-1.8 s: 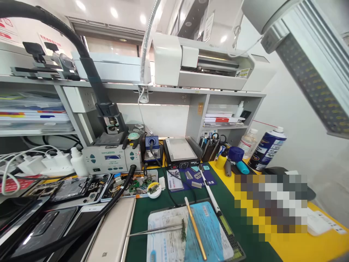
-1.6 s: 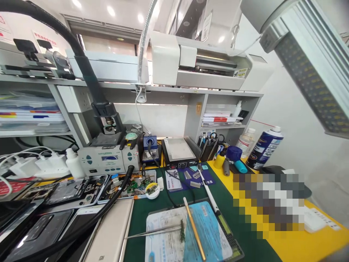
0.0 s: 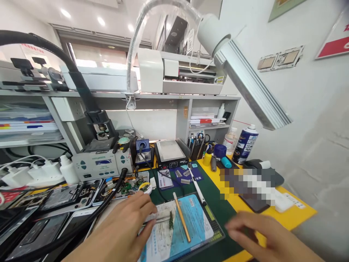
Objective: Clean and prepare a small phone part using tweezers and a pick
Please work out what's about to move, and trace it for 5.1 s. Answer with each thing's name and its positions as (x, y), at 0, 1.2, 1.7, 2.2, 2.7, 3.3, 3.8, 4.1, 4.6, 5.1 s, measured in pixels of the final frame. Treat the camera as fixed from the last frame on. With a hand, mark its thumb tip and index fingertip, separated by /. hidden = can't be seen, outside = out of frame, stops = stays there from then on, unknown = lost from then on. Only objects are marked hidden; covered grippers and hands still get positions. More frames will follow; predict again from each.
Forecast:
metal tweezers: (156, 221) (141, 202) (147, 184) (154, 190) (157, 189) (159, 189) (160, 191) stops
gold-handled pick: (182, 217) (202, 162) (204, 157) (192, 169) (194, 173) (185, 196) (178, 200) stops
small narrow green circuit board: (171, 220) (142, 182) (150, 168) (153, 176) (154, 179) hidden hidden hidden hidden hidden
left hand: (154, 215)/(155, 221) (144, 184)/(142, 192) (150, 171)/(150, 174) (153, 176)/(154, 180) (152, 179)/(159, 188) (148, 170)/(160, 193) stops
right hand: (228, 230)/(226, 233) (186, 165)/(186, 167) (188, 157)/(188, 163) (181, 175)/(178, 176) (178, 170)/(174, 171) (172, 186)/(164, 179) (170, 192)/(161, 182) stops

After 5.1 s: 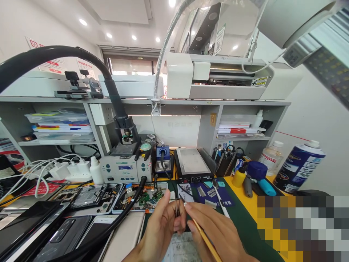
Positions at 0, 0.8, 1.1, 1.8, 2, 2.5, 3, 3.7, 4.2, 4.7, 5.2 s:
metal tweezers: (177, 208) (174, 203) (156, 192) (141, 191) (133, 190) (126, 191) (123, 191) (125, 190) stops
gold-handled pick: (204, 237) (221, 212) (212, 213) (209, 187) (201, 195) (190, 184) (178, 177) (185, 178) (189, 208) (188, 208) (184, 180)
black soldering iron cable: (182, 217) (182, 217) (182, 217) (182, 217) (182, 217) (176, 205) (176, 196) (172, 209) (173, 207) (180, 192) (173, 175)
left hand: (171, 190)/(181, 224) (164, 177)/(180, 210) (140, 171)/(157, 201) (134, 173)/(143, 199) (128, 170)/(136, 197) (125, 172)/(131, 200) (122, 171)/(130, 198) (125, 172)/(132, 195) stops
right hand: (197, 225)/(187, 211) (198, 193)/(193, 187) (194, 206)/(189, 208) (206, 194)/(209, 201) (202, 205)/(206, 203) (190, 191)/(194, 189) (178, 181)/(180, 176) (182, 190)/(185, 186) (191, 227)/(194, 222) (191, 226)/(193, 222) (180, 194)/(182, 194)

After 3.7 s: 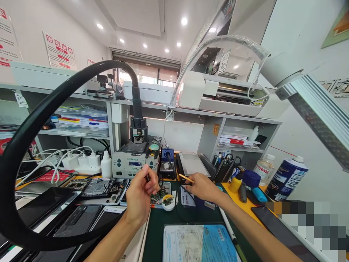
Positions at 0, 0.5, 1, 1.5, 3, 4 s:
gold-handled pick: (188, 179) (191, 206) (190, 206) (189, 179) (183, 172) (180, 179)
black soldering iron cable: (177, 204) (178, 202) (184, 189) (181, 173) (191, 165) (187, 173)
right hand: (185, 189)/(188, 187) (193, 222)/(195, 219) (192, 222)/(194, 219) (185, 192)/(186, 193) (178, 175)/(178, 176) (173, 181)/(175, 179)

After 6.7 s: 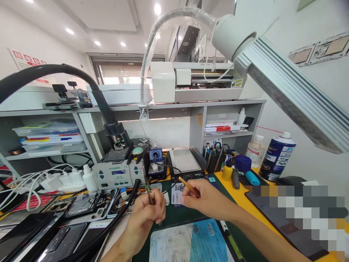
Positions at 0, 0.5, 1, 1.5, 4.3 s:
metal tweezers: (151, 202) (175, 202) (176, 211) (178, 208) (186, 193)
gold-handled pick: (189, 187) (190, 191) (189, 191) (190, 189) (198, 178)
small narrow green circuit board: (148, 189) (172, 193) (174, 190) hidden (176, 222)
blue and white work pad: (189, 244) (189, 244) (189, 244) (189, 244) (196, 251)
left hand: (162, 207)/(156, 213) (189, 221)/(189, 208) (182, 229)/(184, 190) (156, 217)/(160, 198) (169, 233)/(177, 225)
right hand: (181, 201)/(186, 203) (177, 204)/(174, 203) (175, 201)/(175, 209) (176, 200)/(180, 207) (184, 186)/(186, 191)

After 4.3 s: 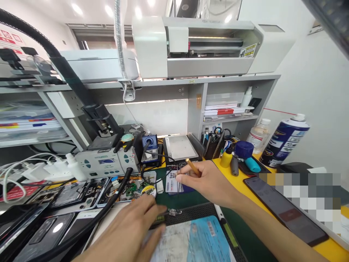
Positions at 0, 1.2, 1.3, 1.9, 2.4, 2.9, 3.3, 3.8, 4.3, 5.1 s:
metal tweezers: (179, 185) (174, 192) (175, 192) (172, 195) (170, 195) (169, 196) (168, 196) (169, 191) (167, 196) hidden
gold-handled pick: (194, 168) (189, 174) (192, 174) (185, 180) (183, 182) (182, 182) (182, 182) (182, 184) (195, 159) (211, 194)
blue and white work pad: (188, 243) (187, 243) (186, 240) (182, 230) stops
small dark phone circuit board: (148, 192) (148, 192) (148, 192) (148, 192) (144, 194) (135, 187) (145, 184) (165, 187) (162, 182) (165, 191)
left hand: (160, 226)/(169, 216) outside/(173, 231) outside/(172, 225) outside/(166, 220) (142, 197)/(144, 196) (129, 184)/(130, 182) (145, 187)/(149, 188) (170, 189)/(169, 191) (170, 182)/(170, 179) (172, 191)/(174, 187)
right hand: (177, 177)/(180, 182) (171, 183)/(176, 189) (172, 182)/(177, 188) (170, 187)/(180, 195) (168, 189)/(184, 195) (167, 190)/(183, 196) (167, 189)/(178, 196) (167, 190)/(185, 196) (184, 160)/(181, 176) (188, 189)/(183, 196)

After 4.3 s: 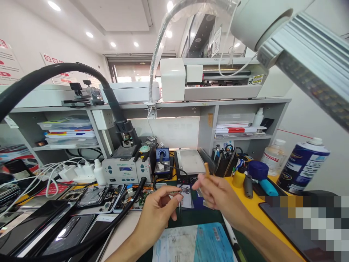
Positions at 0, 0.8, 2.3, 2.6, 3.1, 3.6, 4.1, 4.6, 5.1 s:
gold-handled pick: (208, 175) (224, 209) (197, 209) (200, 192) (206, 202) (207, 203) (209, 205) (210, 204) (209, 208)
small dark phone circuit board: (176, 194) (179, 203) (177, 199) (177, 194) (176, 197) (175, 199) (174, 194) stops
left hand: (183, 194)/(183, 192) (186, 203)/(187, 200) (181, 199)/(187, 194) (180, 195)/(182, 186) (181, 200)/(185, 191) (179, 204)/(186, 197) (172, 199)/(177, 191) stops
right hand: (197, 174)/(194, 190) (202, 202)/(197, 207) (185, 206)/(176, 199) (184, 194)/(178, 188) (185, 200)/(176, 195) (185, 202)/(177, 200) (186, 202)/(177, 198) stops

